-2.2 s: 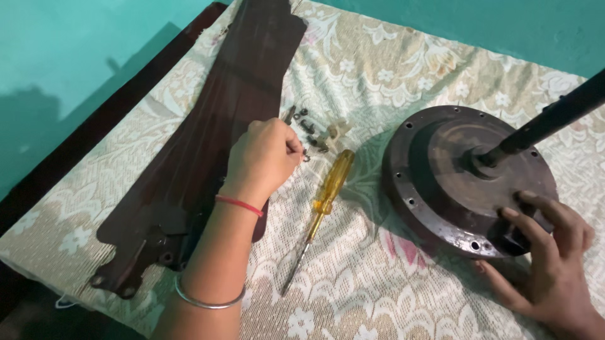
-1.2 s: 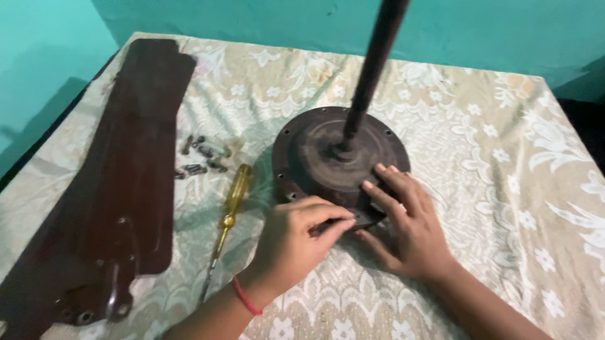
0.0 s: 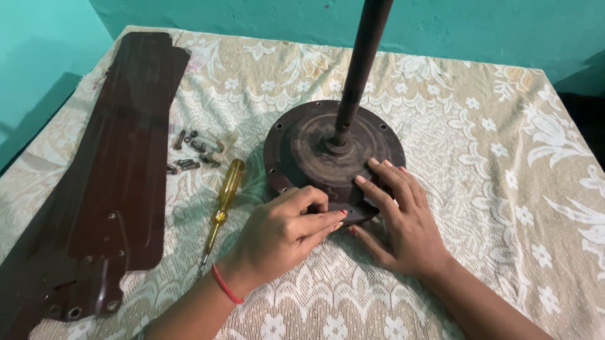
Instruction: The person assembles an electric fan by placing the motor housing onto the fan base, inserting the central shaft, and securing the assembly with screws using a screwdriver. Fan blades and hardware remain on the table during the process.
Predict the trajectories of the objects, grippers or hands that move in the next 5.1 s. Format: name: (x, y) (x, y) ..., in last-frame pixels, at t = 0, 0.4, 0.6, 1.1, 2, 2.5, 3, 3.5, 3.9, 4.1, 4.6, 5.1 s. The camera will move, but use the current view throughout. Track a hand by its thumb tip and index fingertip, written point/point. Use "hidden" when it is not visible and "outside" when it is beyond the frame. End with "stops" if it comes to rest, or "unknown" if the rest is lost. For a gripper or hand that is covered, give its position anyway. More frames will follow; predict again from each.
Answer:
stack of dark brown fan blades: (113, 179) (113, 179) (113, 179) (113, 179) (113, 179) (113, 179) (113, 179) (108, 191) (96, 193) (101, 187) stops
small dark screw: hidden hidden hidden hidden hidden hidden hidden (171, 170) (171, 170) (174, 170) (178, 150) (366, 228)
left hand: (338, 228)/(343, 217) (338, 228)/(344, 211) (337, 217)/(339, 202) (165, 145)/(169, 132) (167, 154)/(179, 140) (176, 161)/(179, 131) (163, 155)/(173, 137) (179, 185)/(174, 147) (161, 182)/(160, 151) (168, 167)/(175, 163) (189, 153)/(184, 147) (356, 243)/(359, 235)
right hand: (352, 231)/(360, 177) (354, 230)/(361, 178) (355, 231)/(362, 178) (362, 229)/(366, 177) (361, 230)/(367, 178) (362, 231)/(368, 178) (362, 230)/(368, 178) (363, 231)/(368, 178) (364, 230)/(368, 178) (363, 232)/(366, 179) (363, 234)/(368, 181) (369, 239)/(373, 221)

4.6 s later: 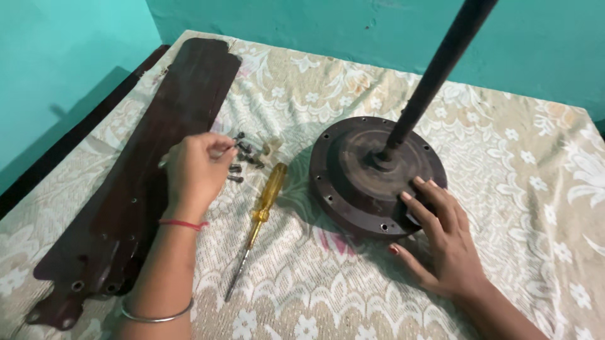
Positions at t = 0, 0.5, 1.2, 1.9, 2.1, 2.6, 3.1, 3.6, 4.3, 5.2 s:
yellow-handled screwdriver: (259, 216) (259, 216) hidden hidden (290, 176) (282, 141) (542, 138) (558, 191) (531, 199) (554, 202)
small dark screw: (230, 147) (409, 240) (395, 218) (387, 220) (389, 221) (389, 231) hidden hidden hidden hidden
left hand: (236, 151)/(232, 145) (400, 253)/(403, 246) (283, 191)/(275, 163) (283, 193)/(278, 165) (283, 190)/(279, 168) (292, 117)/(273, 78) (505, 112)/(531, 17) (499, 159)/(533, 88) (507, 165)/(539, 81) (514, 150)/(592, 54)
right hand: (395, 248)/(407, 196) (404, 253)/(412, 235) (401, 227)/(399, 211) (393, 229)/(391, 217) (392, 231)/(390, 216) (392, 240)/(391, 219) (388, 234)/(388, 217) (385, 233)/(390, 217) (387, 234)/(392, 218) (380, 229)/(386, 217)

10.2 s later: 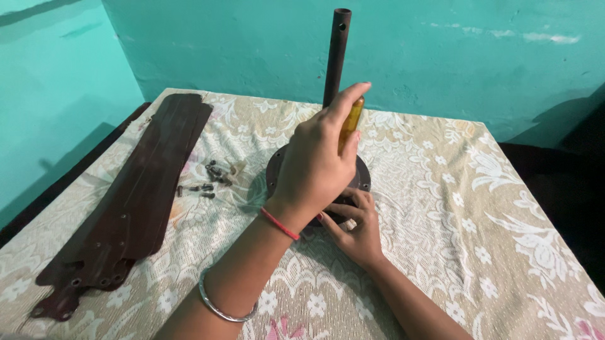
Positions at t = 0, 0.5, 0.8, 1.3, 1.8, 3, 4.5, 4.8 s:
left hand: (365, 128)/(366, 79) (364, 140)/(362, 88) (358, 135)/(353, 82) (362, 135)/(364, 90) (356, 132)/(358, 83) (359, 136)/(363, 83) (360, 143)/(356, 91) (363, 147)/(362, 93)
right hand: (323, 218)/(324, 206) (323, 217)/(323, 206) (320, 228)/(322, 208) (329, 230)/(331, 209) (324, 227)/(326, 208) (322, 238)/(327, 210) stops

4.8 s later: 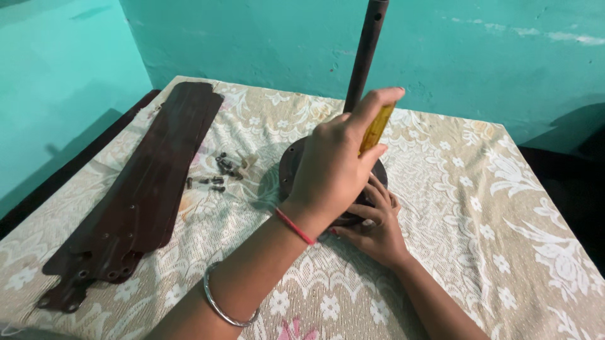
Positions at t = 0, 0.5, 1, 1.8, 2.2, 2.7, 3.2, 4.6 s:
yellow-handled screwdriver: (367, 144) (368, 141) (364, 201) (324, 245) stops
left hand: (391, 146)/(398, 90) (392, 143)/(409, 91) (364, 217)/(371, 200) (280, 158)/(277, 161) (284, 165)/(283, 161) (286, 164)/(281, 159) (285, 165)/(283, 164) (300, 186)/(290, 179)
right hand: (336, 234)/(338, 208) (334, 236)/(339, 210) (361, 215)/(361, 180) (375, 196)/(394, 180) (384, 190)/(376, 185) (384, 189)/(370, 190) (386, 189)/(374, 190) (369, 206)/(365, 206)

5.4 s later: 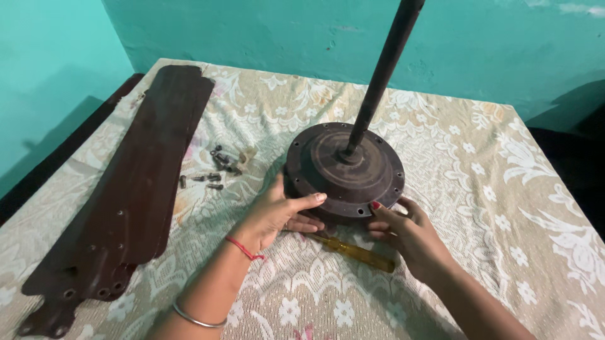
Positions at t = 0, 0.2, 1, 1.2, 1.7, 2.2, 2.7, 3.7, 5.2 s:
small dark washer: hidden (217, 149) (217, 149) (210, 149) (254, 166) (304, 185) (361, 208) (361, 212) hidden
left hand: (320, 199)/(297, 168) (304, 172)/(279, 158) (295, 180)/(290, 180) (296, 179)/(290, 172) (293, 179)/(288, 165) (288, 177)/(285, 163) (283, 181)/(281, 165) (283, 182)/(280, 163) (298, 188)/(283, 164)
right hand: (379, 207)/(389, 198) (375, 197)/(430, 156) (222, 148)/(206, 143) (215, 146)/(205, 148) (200, 147)/(207, 139) (332, 173)/(328, 165) (372, 210)/(363, 201) (374, 217)/(361, 207) (177, 169)/(173, 165)

